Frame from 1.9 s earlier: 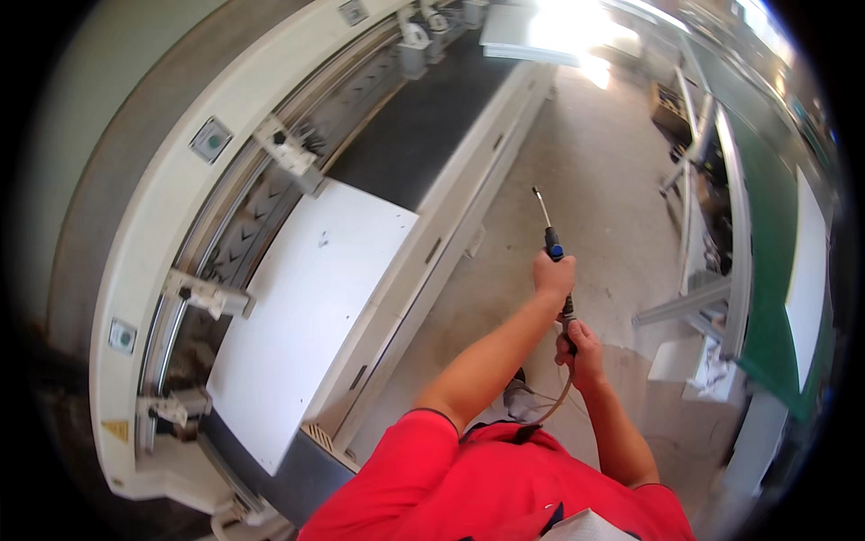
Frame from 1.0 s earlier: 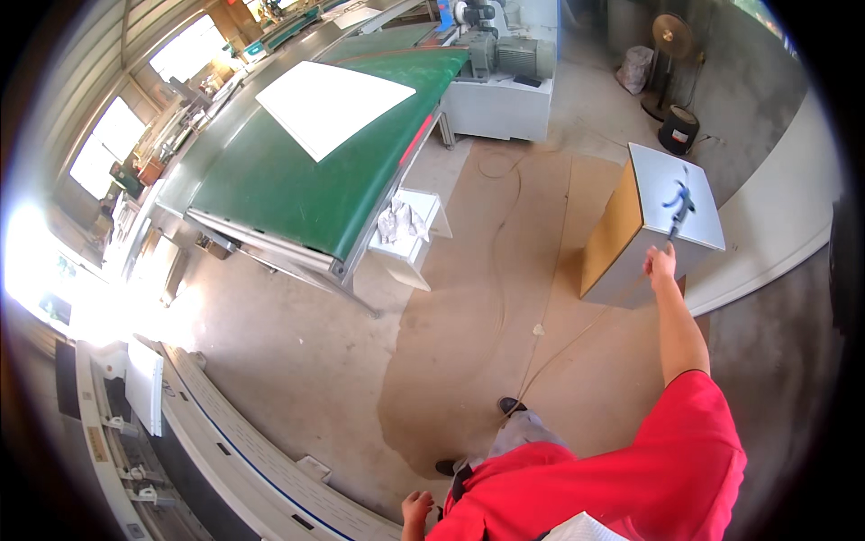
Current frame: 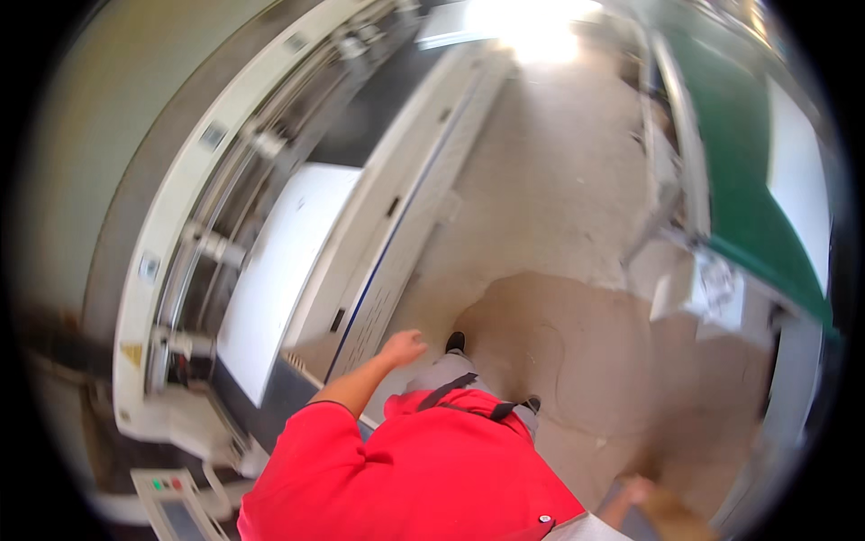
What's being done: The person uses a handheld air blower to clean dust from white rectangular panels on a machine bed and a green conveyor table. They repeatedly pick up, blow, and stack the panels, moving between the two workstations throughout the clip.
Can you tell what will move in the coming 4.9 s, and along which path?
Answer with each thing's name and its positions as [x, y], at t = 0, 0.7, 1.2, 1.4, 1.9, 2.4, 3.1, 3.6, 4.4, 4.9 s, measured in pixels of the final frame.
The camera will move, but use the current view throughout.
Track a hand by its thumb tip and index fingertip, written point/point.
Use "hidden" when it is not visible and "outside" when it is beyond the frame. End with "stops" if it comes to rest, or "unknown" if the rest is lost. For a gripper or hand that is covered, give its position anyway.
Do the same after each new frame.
white drilled panel with label: [281, 270] [278, 256] [309, 198] [342, 131] outside outside outside outside outside outside
stack of white panels: [457, 23] [457, 23] [457, 23] [457, 23] [457, 23] [457, 23] [457, 23] [457, 23] [434, 20] [435, 23]
left hand: [425, 346]/[419, 333] [280, 398]/[272, 416] [267, 368]/[277, 378] [268, 295]/[279, 301] [356, 118]/[365, 122] [466, 4]/[468, 11] [444, 70]/[450, 76] [436, 67]/[424, 73] [435, 41]/[425, 50] [438, 41]/[430, 51]
right hand: [639, 480]/[647, 478] [345, 239]/[355, 246] [397, 194]/[403, 201] [438, 147]/[443, 153] [586, 45]/[575, 46] [657, 29]/[651, 34] [527, 15]/[525, 23] [493, 14]/[498, 22] [503, 16]/[502, 24] [510, 21]/[506, 30]

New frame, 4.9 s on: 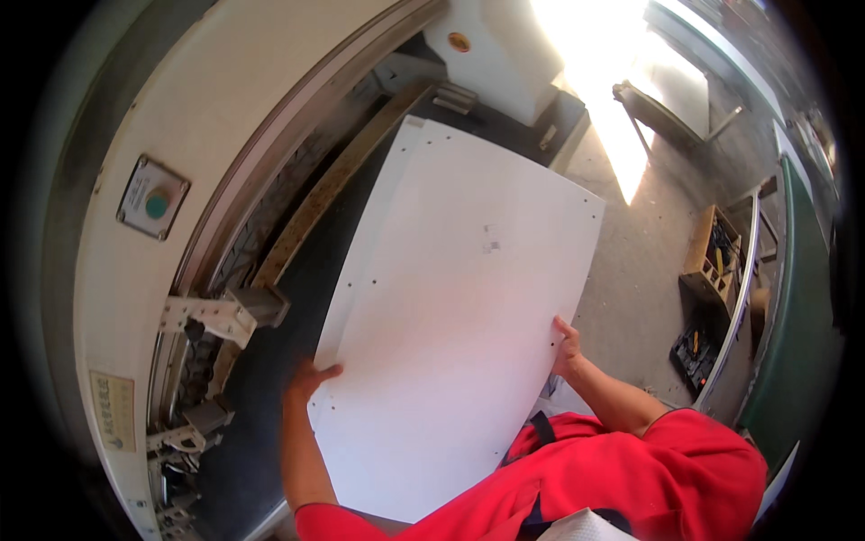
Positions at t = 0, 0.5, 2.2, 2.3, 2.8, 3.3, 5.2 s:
white drilled panel with label: [453, 318] [615, 278] hidden hidden hidden hidden hidden
stack of white panels: [358, 270] [499, 205] hidden hidden hidden hidden hidden
left hand: [342, 372]/[330, 356] [418, 409]/[383, 382] unknown
right hand: [559, 318]/[536, 322] [622, 321]/[600, 323] [768, 83]/[759, 73] [769, 82]/[761, 72] [784, 98]/[777, 90] [801, 117]/[796, 111] unknown

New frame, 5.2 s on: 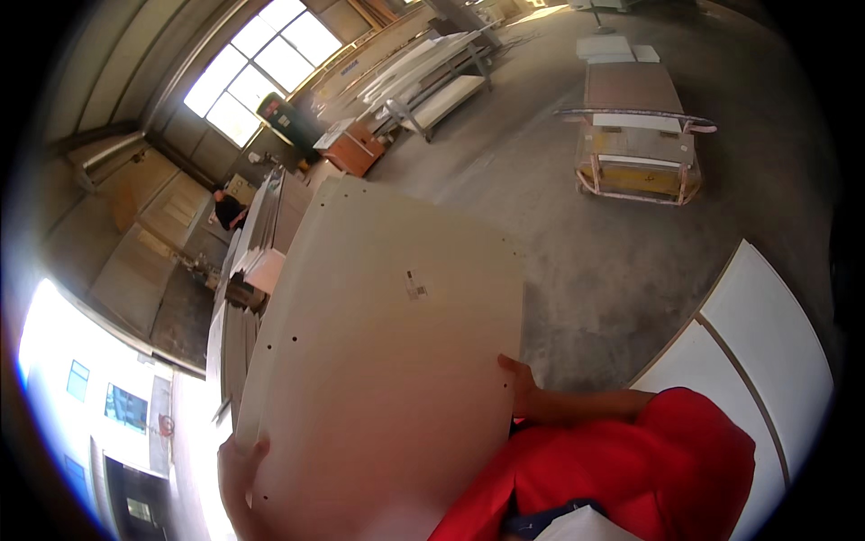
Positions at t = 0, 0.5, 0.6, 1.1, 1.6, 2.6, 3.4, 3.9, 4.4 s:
white drilled panel with label: [392, 358] [436, 91] [440, 76] [485, 65] [545, 84] [608, 131] [616, 122] [624, 124] [624, 124]
stack of white panels: [266, 345] [371, 106] [381, 90] [470, 57] [549, 70] [606, 98] [616, 99] stops
flatbed cart with metal handle: [635, 128] [635, 128] [635, 128] [635, 128] [635, 128] [635, 128] [635, 128] [635, 128] [613, 89]
left hand: [271, 449]/[260, 441] [338, 162]/[331, 168] [352, 136]/[346, 142] [442, 72]/[437, 76] [529, 78]/[524, 82] [595, 103]/[593, 100] [558, 138]/[550, 142] [556, 112]/[560, 116] [578, 129]/[582, 129]
right hand: [503, 359]/[476, 367] [488, 165]/[473, 176] [489, 145]/[475, 156] [529, 108]/[519, 110] [584, 124]/[579, 126] [640, 163]/[642, 180] [610, 154]/[622, 165] [525, 144]/[529, 153] [491, 194]/[493, 200]

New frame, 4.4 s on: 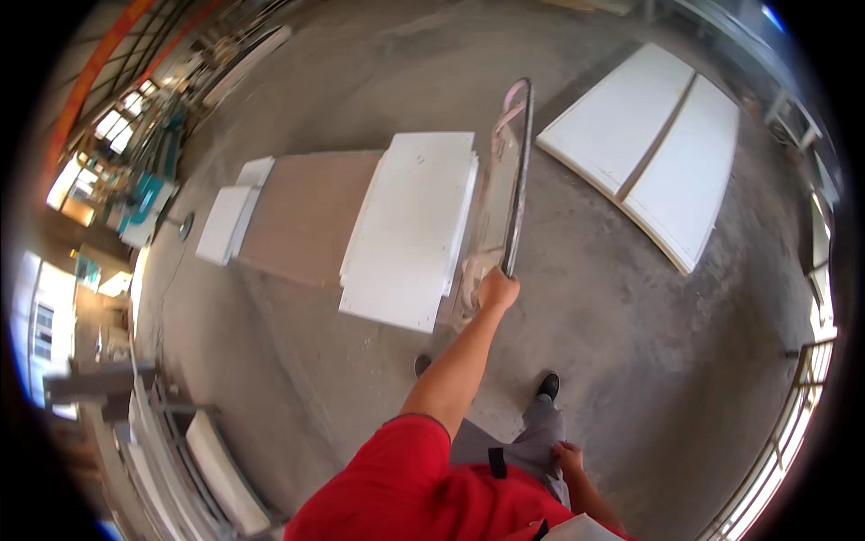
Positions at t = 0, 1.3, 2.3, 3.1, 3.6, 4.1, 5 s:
flatbed cart with metal handle: [345, 219] [341, 454] [463, 463] hidden hidden hidden hidden
left hand: [514, 278]/[499, 274] [529, 503]/[512, 493] [592, 506]/[571, 496] [794, 237]/[789, 227] [754, 216]/[745, 216] [786, 131]/[782, 128] [791, 118]/[790, 116]
right hand: [559, 443]/[560, 440] [568, 453]/[568, 445] [723, 433]/[724, 424] [768, 388]/[767, 390] [816, 251]/[813, 254] [807, 228]/[805, 232] [818, 176]/[812, 179]

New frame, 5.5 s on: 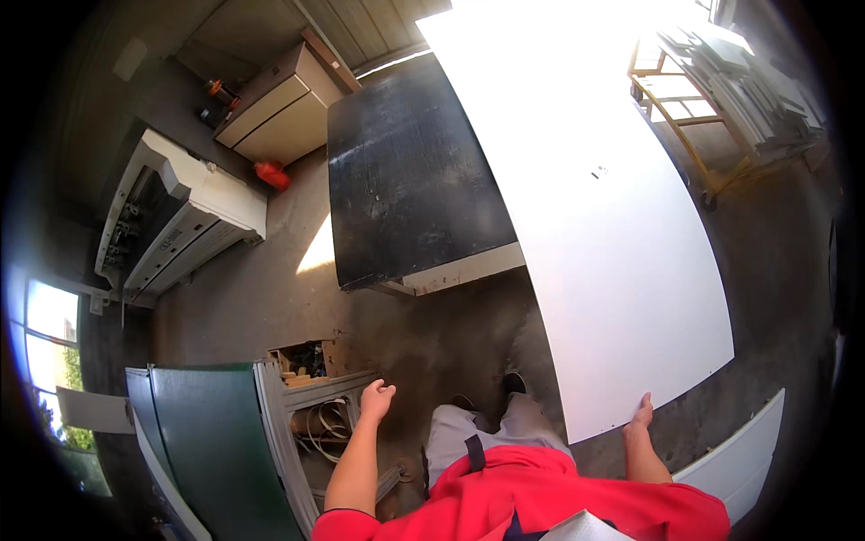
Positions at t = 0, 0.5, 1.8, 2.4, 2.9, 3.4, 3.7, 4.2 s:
black-topped wheeled table: [419, 176] [427, 184] [461, 180] [438, 166] [431, 174] [403, 175] hidden hidden
large white board: [595, 203] [579, 112] [579, 112] [579, 112] [579, 112] hidden hidden hidden
left hand: [392, 386]/[381, 379] [357, 255]/[361, 262] [363, 167]/[351, 159] [379, 177]/[366, 168] [340, 221]/[345, 205] [267, 257]/[269, 265] [262, 247]/[267, 254] [207, 256]/[210, 262]
right hand: [648, 391]/[636, 391] [562, 435]/[556, 442] [569, 254]/[572, 281] [447, 216]/[466, 204] [431, 204]/[447, 195] [402, 195]/[411, 191] [315, 160]/[321, 157] [248, 209]/[250, 207]

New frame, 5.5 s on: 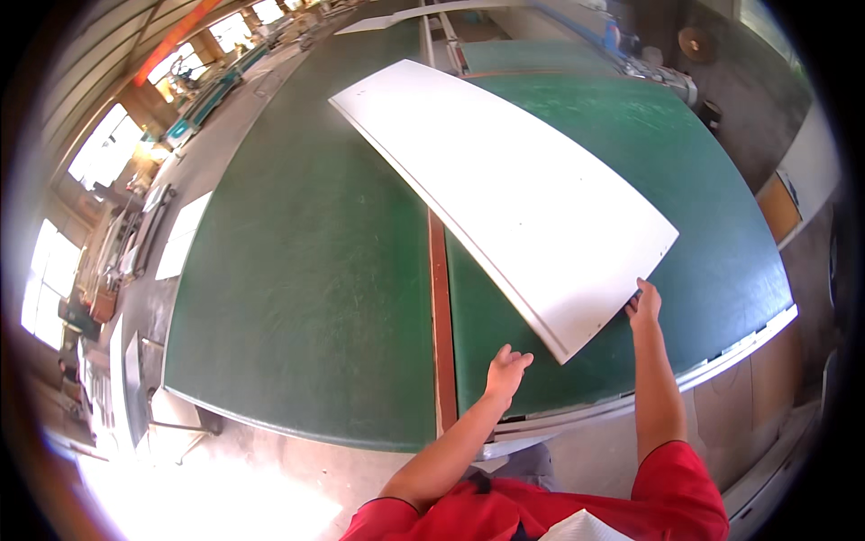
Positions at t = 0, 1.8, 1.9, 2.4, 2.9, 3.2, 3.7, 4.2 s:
long narrow white panel: [507, 196] [264, 152] stops
left hand: [528, 354]/[511, 347] [593, 522]/[612, 500] [623, 522]/[639, 503] [748, 436]/[753, 423] [803, 345]/[803, 333] [804, 293]/[799, 287] [789, 210]/[782, 206] [751, 163]/[744, 162]
right hand: [639, 282]/[638, 284] [623, 508]/[621, 502] [647, 515]/[643, 509] [722, 493]/[719, 491] [756, 444]/[756, 445] [813, 330]/[813, 333] [789, 269]/[786, 271] [738, 180]/[736, 180]

